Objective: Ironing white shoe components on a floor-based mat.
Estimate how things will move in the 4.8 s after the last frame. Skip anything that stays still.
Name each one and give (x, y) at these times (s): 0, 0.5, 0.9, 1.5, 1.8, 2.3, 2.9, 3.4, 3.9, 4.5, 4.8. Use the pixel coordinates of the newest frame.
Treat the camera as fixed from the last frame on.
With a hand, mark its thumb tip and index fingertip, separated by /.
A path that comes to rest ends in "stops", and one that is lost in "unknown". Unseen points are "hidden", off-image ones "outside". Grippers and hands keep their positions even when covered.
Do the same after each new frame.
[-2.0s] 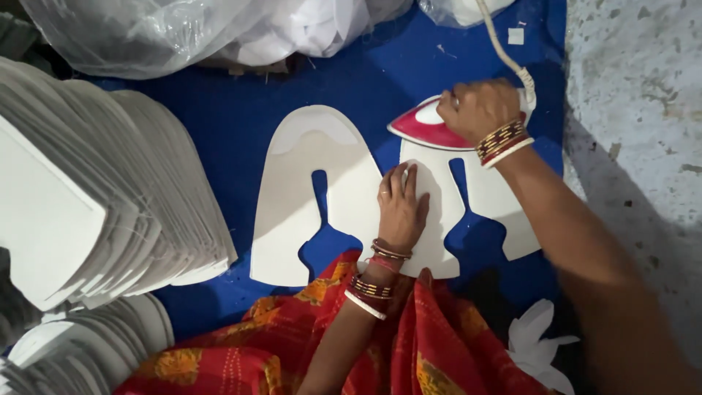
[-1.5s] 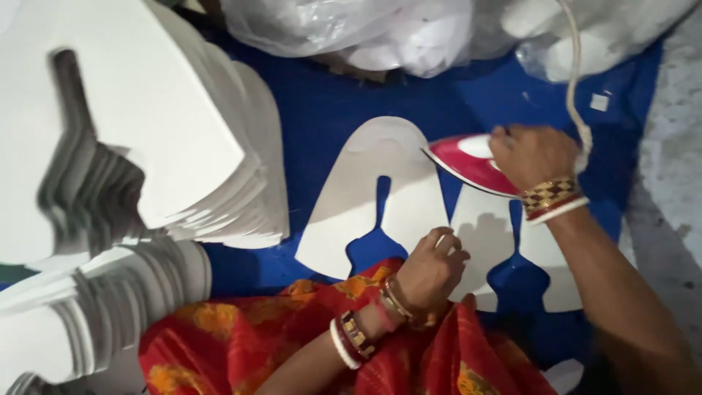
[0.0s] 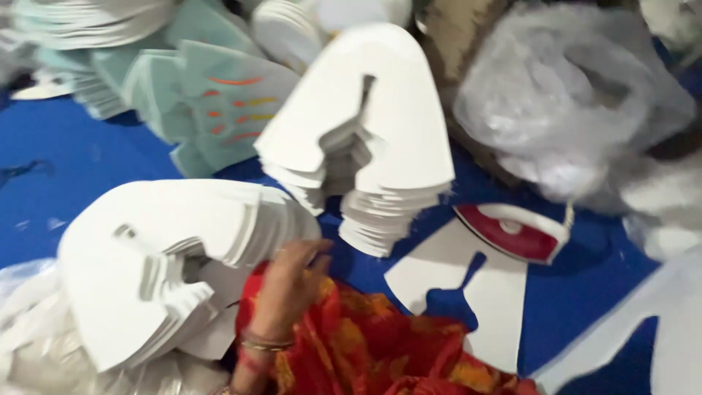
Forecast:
white U-shaped shoe upper: (520, 277) (446, 196) (368, 111) (453, 114) stops
white U-shaped shoe upper: (143, 241) (143, 241) (145, 246) (138, 253) (152, 252) (321, 202) (578, 355) stops
white crescent toe reinforcement: hidden hidden hidden hidden hidden hidden hidden outside outside (616, 379) (583, 335)
left hand: (327, 262)/(326, 246) (200, 280)/(146, 261) (152, 281)/(63, 298) (143, 283)/(18, 304) (159, 297)/(40, 309) outside (537, 343)/(550, 314) (537, 357)/(548, 339) (551, 364)/(564, 350) (626, 384)/(626, 376) (580, 323)/(580, 313)

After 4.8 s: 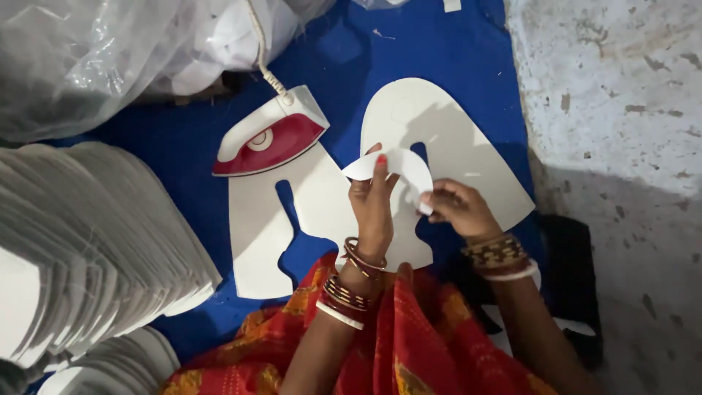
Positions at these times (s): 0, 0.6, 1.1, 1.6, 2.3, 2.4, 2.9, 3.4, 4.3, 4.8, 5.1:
red and white electric iron: (270, 136) (270, 136) (270, 136) (270, 136) (270, 136) (257, 148) (267, 153) (262, 154) (289, 131) (294, 134) (275, 148)
white crescent toe reinforcement: (399, 162) (401, 99) (400, 93) (400, 90) (395, 102) stops
left hand: (382, 164)/(380, 150) (378, 141)/(367, 124) (372, 134)/(360, 119) (373, 136)/(360, 121) (294, 249)/(267, 223) (291, 249)/(267, 225) (285, 251)/(263, 226) stops
right hand: (426, 197)/(422, 192) (430, 104)/(432, 96) (426, 105)/(432, 90) (427, 110)/(432, 88) (223, 152)/(220, 126) (221, 162)/(223, 129) (223, 168)/(246, 139) (217, 177)/(239, 148) (240, 139)/(273, 117) (245, 145)/(276, 123) (227, 166)/(252, 139)

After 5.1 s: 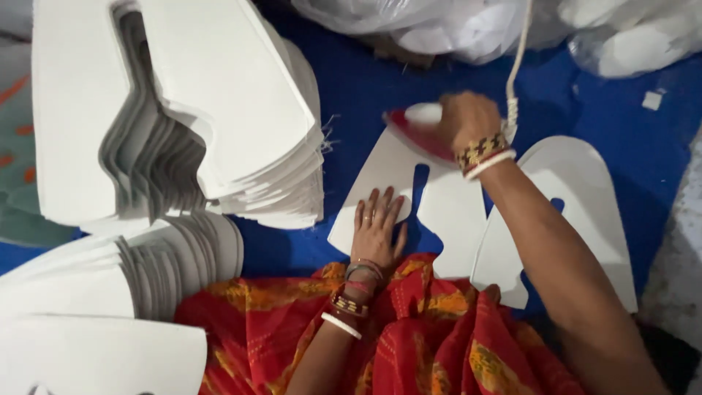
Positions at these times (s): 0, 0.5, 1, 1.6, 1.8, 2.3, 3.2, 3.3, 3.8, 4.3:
red and white electric iron: (444, 132) (435, 125) (457, 125) (420, 143) (442, 122) (428, 142) (580, 157) (568, 154) (525, 138) (511, 135)
right hand: (411, 124)/(442, 113) (402, 119)/(435, 107) (427, 109)/(465, 104) (396, 141)/(423, 123) (411, 122)/(444, 112) (407, 148)/(433, 128) (604, 123)/(613, 140) (591, 119)/(601, 136) (525, 114)/(543, 128) (515, 96)/(531, 113)

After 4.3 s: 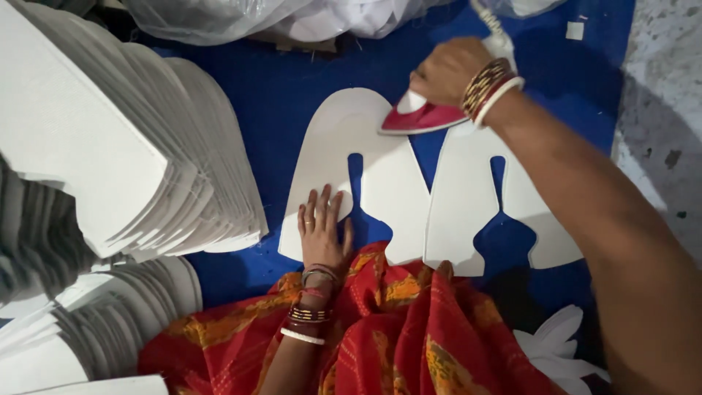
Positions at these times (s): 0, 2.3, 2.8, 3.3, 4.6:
red and white electric iron: (444, 101) hidden (503, 105) stops
white U-shaped shoe upper: outside outside outside outside (358, 165)
left hand: (348, 220)/(339, 190) outside (127, 343)/outside outside (343, 230)/(306, 193)

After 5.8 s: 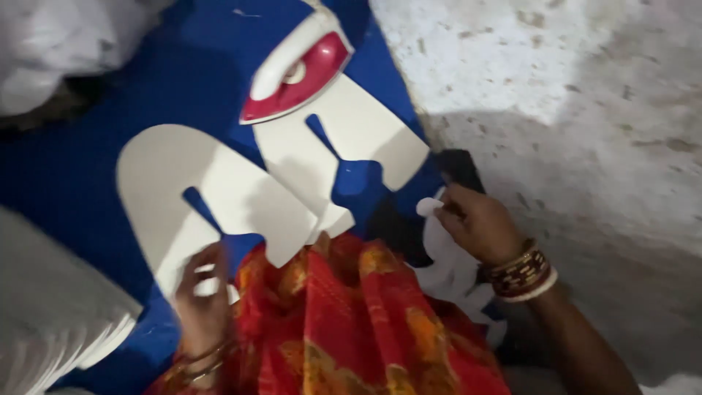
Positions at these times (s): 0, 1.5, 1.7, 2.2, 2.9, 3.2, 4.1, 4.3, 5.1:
red and white electric iron: (296, 70) (296, 70) (296, 70) (296, 70) (296, 70) (296, 70) (296, 70) (301, 75) (320, 56)
white crescent toe reinforcement: (434, 217) (142, 155) (143, 153) (144, 152) stops
left hand: (226, 258)/(220, 246) (125, 183)/(118, 172) (124, 184)/(118, 172) (123, 183)/(117, 172) (128, 183)/(122, 173) (150, 185)/(127, 155) (205, 191)/(186, 157) (300, 194)/(286, 162) (314, 198)/(292, 162)
right hand: (434, 216)/(439, 209) (157, 135)/(153, 132) (160, 138)/(152, 132) (166, 142)/(153, 131) (175, 180)/(149, 149) (170, 191)/(143, 150) (214, 83)/(229, 66) (241, 71)/(263, 55) (262, 32)/(293, 36)

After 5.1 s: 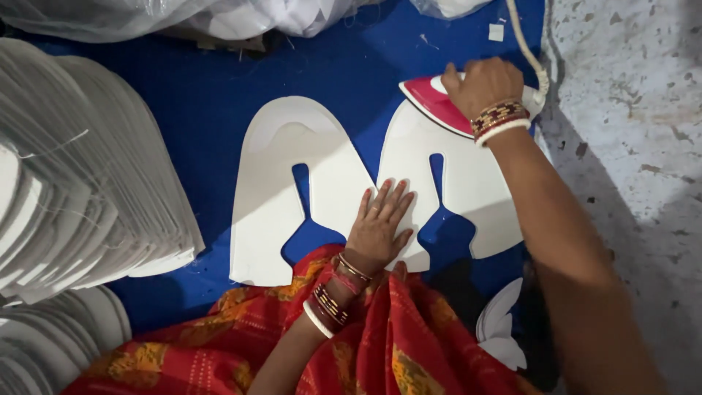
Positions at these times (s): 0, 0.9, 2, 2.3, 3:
red and white electric iron: (466, 104) (469, 103) (475, 113) (456, 117) (437, 126)
right hand: (450, 68)/(470, 83) (455, 64)/(473, 79) (459, 79)/(476, 88) (439, 85)/(458, 96) (421, 94)/(439, 108)

